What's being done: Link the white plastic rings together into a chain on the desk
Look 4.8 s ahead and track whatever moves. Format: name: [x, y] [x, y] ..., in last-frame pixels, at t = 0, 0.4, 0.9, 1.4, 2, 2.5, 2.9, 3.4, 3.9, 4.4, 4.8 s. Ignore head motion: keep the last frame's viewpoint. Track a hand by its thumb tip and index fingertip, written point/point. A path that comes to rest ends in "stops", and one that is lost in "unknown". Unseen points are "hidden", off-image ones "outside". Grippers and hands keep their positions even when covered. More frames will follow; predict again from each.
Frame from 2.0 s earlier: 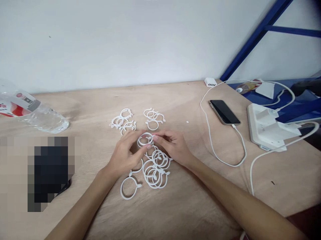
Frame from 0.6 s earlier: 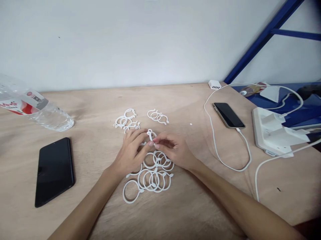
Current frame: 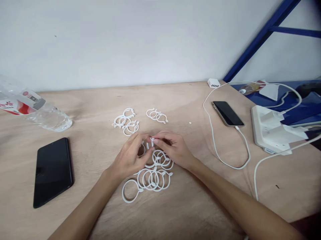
white plastic ring: [130, 129] [130, 129] [127, 131] [135, 132] [150, 136] [150, 139] [150, 134] [150, 142] [152, 142] stops
left hand: [150, 147]/[150, 143] [144, 141]/[142, 137] [133, 133]/[131, 134] [137, 138]/[134, 131] [147, 146]/[147, 138] [148, 142]/[146, 135] [145, 139]/[148, 140] [153, 147]/[152, 136] [154, 149]/[153, 136] [142, 137]/[143, 138] [145, 141]/[147, 135]
right hand: [153, 140]/[150, 140] [156, 138]/[153, 139] [156, 139]/[154, 141] [157, 137]/[154, 134] [155, 139]/[152, 137] [152, 145]/[149, 146] [156, 139]/[153, 135] [155, 139]/[150, 136] [155, 140]/[150, 138] [159, 133]/[156, 134] [158, 134]/[156, 134]

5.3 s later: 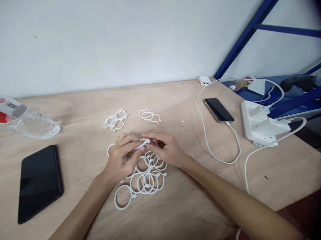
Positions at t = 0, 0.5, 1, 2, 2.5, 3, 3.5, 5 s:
white plastic ring: [142, 143] [143, 144] [143, 137] [143, 137] [142, 138] [140, 140] [143, 141] [141, 138]
white plastic ring: [119, 124] [119, 124] [124, 129] [147, 142] [150, 138] [148, 136] [148, 139] [147, 133]
left hand: [143, 146]/[147, 147] [134, 139]/[138, 139] [121, 135]/[121, 132] [144, 147]/[142, 136] [142, 146]/[145, 142] [132, 139]/[133, 141] [141, 148]/[144, 134] [134, 144]/[134, 145]
right hand: [146, 145]/[140, 138] [154, 142]/[146, 147] [156, 138]/[148, 132] [149, 139]/[142, 138] [151, 134]/[147, 131] [152, 133]/[149, 129] [150, 136]/[145, 135] [154, 132]/[150, 132]

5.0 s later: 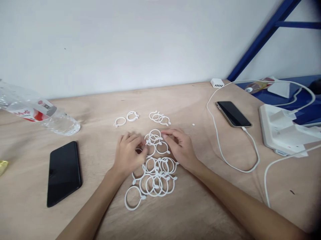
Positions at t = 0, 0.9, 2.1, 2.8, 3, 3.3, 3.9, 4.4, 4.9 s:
white plastic ring: [120, 121] [120, 121] [120, 121] [131, 133] [145, 141] [151, 148] [149, 155] stops
pair of white plastic rings: [132, 116] [132, 116] [132, 116] [132, 116] [132, 116] [132, 116] [133, 116] [141, 126] [152, 140]
left hand: [144, 145]/[145, 146] [156, 152]/[156, 141] [123, 133]/[124, 134] [134, 136]/[135, 135] [150, 147]/[148, 133] [157, 152]/[157, 140] [134, 124]/[135, 119] [141, 128]/[141, 131] [151, 143]/[149, 143]
right hand: [164, 135]/[160, 134] [158, 141]/[156, 141] [155, 147]/[152, 146] [156, 146]/[152, 143] [156, 145]/[152, 140] [157, 143]/[154, 146] [155, 149]/[152, 150] [158, 143]/[155, 139] [158, 141]/[155, 136]

